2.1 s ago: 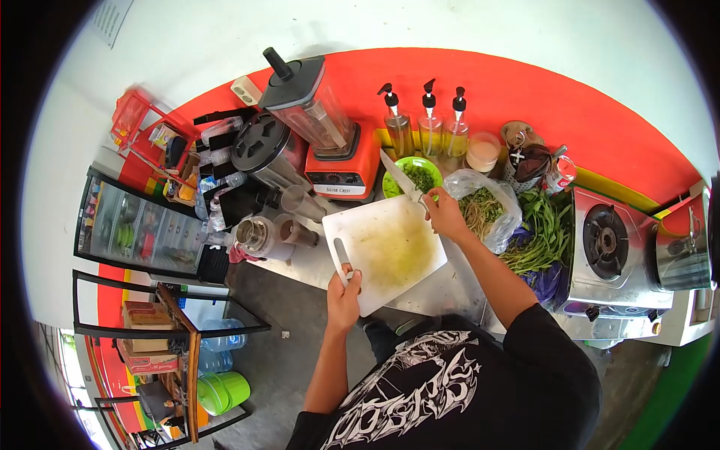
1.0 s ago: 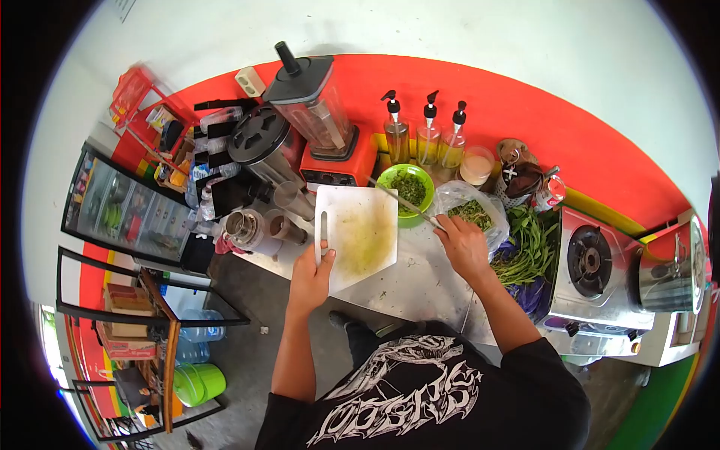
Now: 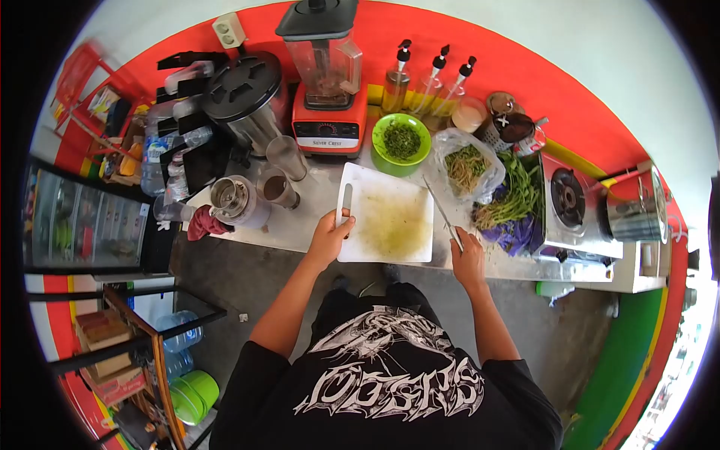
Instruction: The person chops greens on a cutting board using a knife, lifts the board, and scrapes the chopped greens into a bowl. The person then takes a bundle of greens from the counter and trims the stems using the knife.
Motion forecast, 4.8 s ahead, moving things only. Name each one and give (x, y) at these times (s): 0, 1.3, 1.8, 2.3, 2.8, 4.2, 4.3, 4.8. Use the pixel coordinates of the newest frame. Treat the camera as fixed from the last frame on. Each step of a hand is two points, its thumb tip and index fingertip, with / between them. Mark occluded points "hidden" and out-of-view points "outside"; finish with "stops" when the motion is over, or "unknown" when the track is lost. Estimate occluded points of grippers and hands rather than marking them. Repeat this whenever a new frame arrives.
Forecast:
white plastic cutting board: (386, 217) (401, 224) stops
steel kitchen knife: (443, 214) (465, 222) stops
single leafy green stalk: hidden hidden hidden hidden hidden (521, 212) (522, 210) (538, 200)
left hand: (354, 215)/(353, 218) (433, 230)/(431, 221) (502, 222)/(506, 204) (499, 216)/(496, 204) (511, 212)/(508, 206) (498, 210)/(493, 200) (497, 209)/(493, 198) (490, 209)/(488, 199)
right hand: (455, 239)/(458, 225) (493, 233)/(494, 231) (523, 237)/(525, 233) (520, 241)/(525, 228) (511, 239)/(517, 224) (513, 226)/(511, 227) (514, 225)/(512, 226) (530, 217)/(528, 216)

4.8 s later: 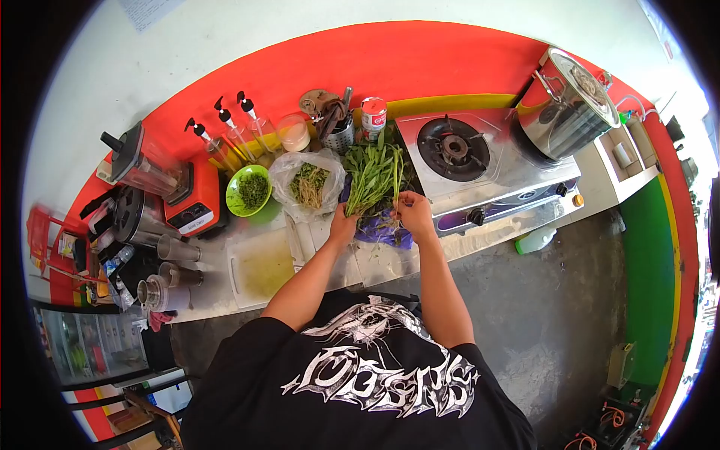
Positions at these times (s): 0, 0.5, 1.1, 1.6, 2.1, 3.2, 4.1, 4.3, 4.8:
steel kitchen knife: (294, 244) (294, 244) (294, 244) (294, 244) (294, 244) (294, 244) (292, 252) (298, 252) (301, 261)
single leafy green stalk: (397, 174) (393, 162) (369, 165) (369, 174) (310, 170) (230, 252) (237, 282) (235, 280) (234, 277)
left hand: (356, 211)/(353, 201) (364, 207)/(351, 192) (379, 190)/(380, 187) (368, 201)/(371, 200) (318, 193)/(322, 189) (239, 259)/(239, 252) (272, 287)/(268, 278) (268, 282)/(269, 276) (264, 277)/(269, 272)
right hand: (395, 199)/(393, 198) (402, 194)/(402, 187) (391, 200)/(395, 181) (369, 204)/(362, 199) (400, 195)/(393, 190) (259, 268)/(257, 260) (289, 283)/(292, 265) (292, 281)/(299, 264) (297, 287)/(304, 280)

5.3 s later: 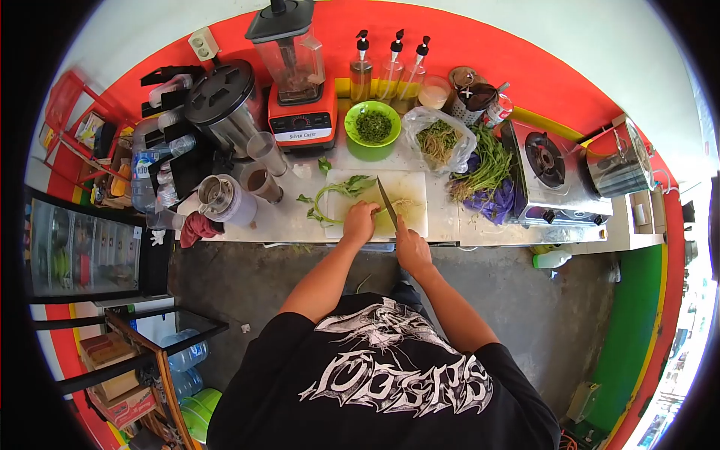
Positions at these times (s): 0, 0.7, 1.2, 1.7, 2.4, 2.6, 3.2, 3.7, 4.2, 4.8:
steel kitchen knife: (389, 208) (384, 198) (453, 194) (506, 202) (456, 175) (414, 176) (359, 191) (350, 190) (354, 178) (376, 193)
single leafy green stalk: (322, 200) (322, 199) (324, 197) (331, 193) (331, 193) (329, 198) (337, 202) (342, 206) (350, 202) (343, 196)
left hand: (372, 211)/(378, 206) (372, 212)/(377, 207) (396, 207)/(398, 201) (439, 150)/(436, 145) (382, 191)/(382, 186) (346, 205)/(345, 199) (333, 214)/(331, 208) (339, 213)/(339, 207) (338, 211)/(340, 206) (332, 204)/(332, 198)
right hand: (398, 234)/(403, 215) (394, 225)/(399, 202) (450, 218)/(456, 209) (496, 224)/(502, 221) (455, 197)/(462, 190) (417, 194)/(423, 185) (367, 213)/(368, 214) (351, 216)/(367, 199) (352, 202)/(357, 189) (374, 200)/(385, 193)

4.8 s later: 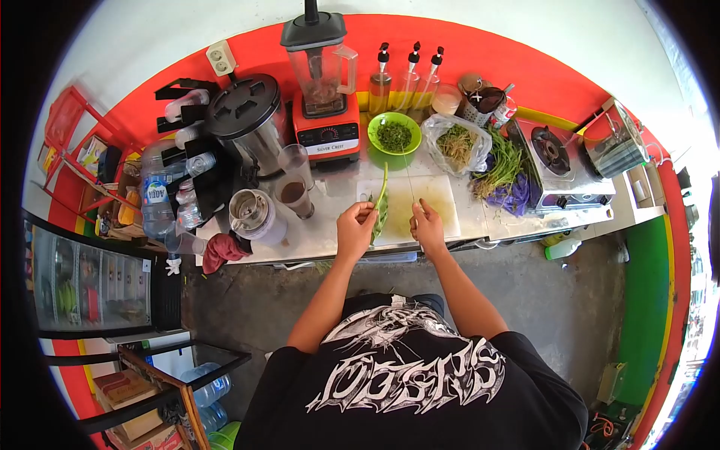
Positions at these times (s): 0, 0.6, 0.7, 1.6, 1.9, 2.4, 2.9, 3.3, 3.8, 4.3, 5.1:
steel kitchen knife: (412, 197) (387, 197) (380, 198) (382, 193) (379, 201) (397, 200) (407, 202) (375, 204) (365, 197) (372, 199) (422, 205)
single leafy green stalk: (380, 202) (386, 199) (386, 200) (387, 204) (389, 207) (376, 220) (369, 206) (368, 197) (364, 198) (372, 201) (371, 202)
left hand: (375, 209)/(374, 204) (384, 212)/(381, 203) (385, 214)/(383, 205) (385, 212)/(384, 205) (384, 217)/(381, 210) (377, 220)/(375, 213) (369, 209)/(369, 205) (368, 198)/(369, 193) (366, 198)/(366, 192) (374, 200)/(375, 195) (371, 202)/(374, 198)
right hand: (414, 202)/(419, 196) (399, 220)/(400, 203) (392, 223)/(395, 203) (390, 218)/(396, 201) (391, 225)/(396, 204) (401, 214)/(407, 196) (412, 205)/(407, 199) (384, 222)/(379, 201) (377, 222)/(376, 196) (383, 224)/(380, 200) (425, 202)/(417, 199)

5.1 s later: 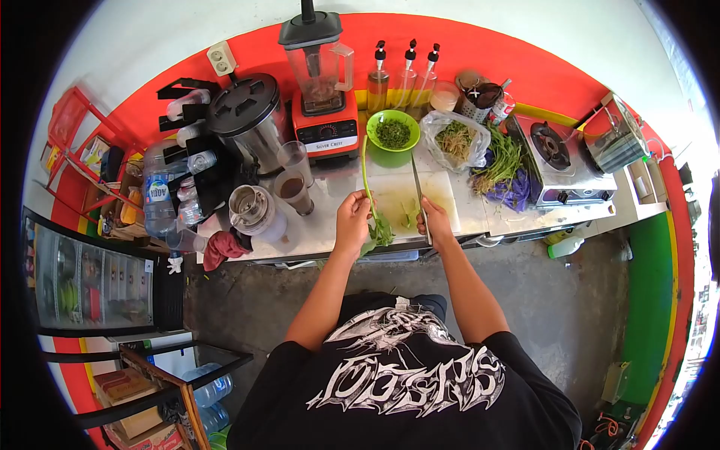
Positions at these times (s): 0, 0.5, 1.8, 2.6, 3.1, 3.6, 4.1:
steel kitchen knife: (421, 200) (402, 200) (372, 186) (400, 193) (431, 197) (399, 214) (371, 196)
single leafy green stalk: (369, 197) (367, 192) (371, 183) (374, 190) (371, 191) (376, 183) (359, 192)
left hand: (369, 196)/(372, 192) (367, 192)/(371, 186) (379, 194)/(377, 181) (379, 194)/(379, 186) (372, 187)/(369, 178) (383, 189)/(381, 177) (372, 193)/(372, 186)
right hand: (423, 196)/(416, 194) (409, 203)/(403, 191) (386, 217)/(385, 191) (401, 212)/(402, 192) (434, 196)/(426, 194) (403, 212)/(395, 195) (387, 226)/(388, 194)

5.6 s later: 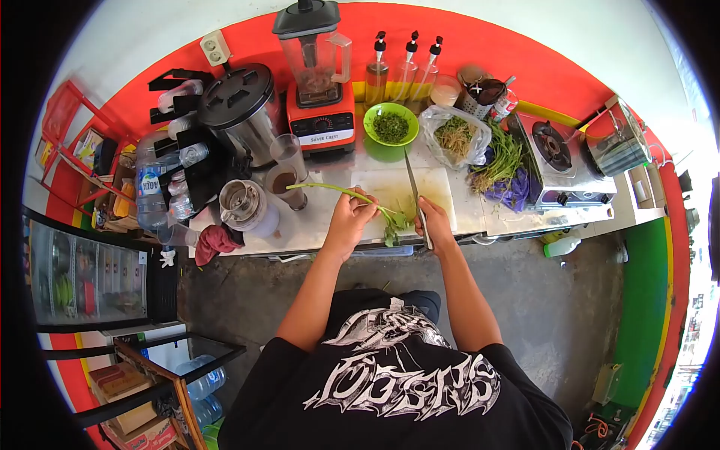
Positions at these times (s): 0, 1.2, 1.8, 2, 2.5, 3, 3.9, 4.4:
steel kitchen knife: (417, 200) (412, 201) (398, 204) (391, 205) (370, 192) (375, 200) (394, 198) (421, 200)
single leafy green stalk: (358, 196) (360, 195) (360, 194) (353, 190) (336, 194) (337, 191) (341, 191) (349, 189)
right hand: (421, 196)/(412, 197) (415, 198)/(410, 193) (407, 212)/(399, 201) (401, 217)/(392, 202) (386, 224)/(386, 195) (386, 224)/(381, 198) (399, 210)/(392, 197) (426, 197)/(421, 211)

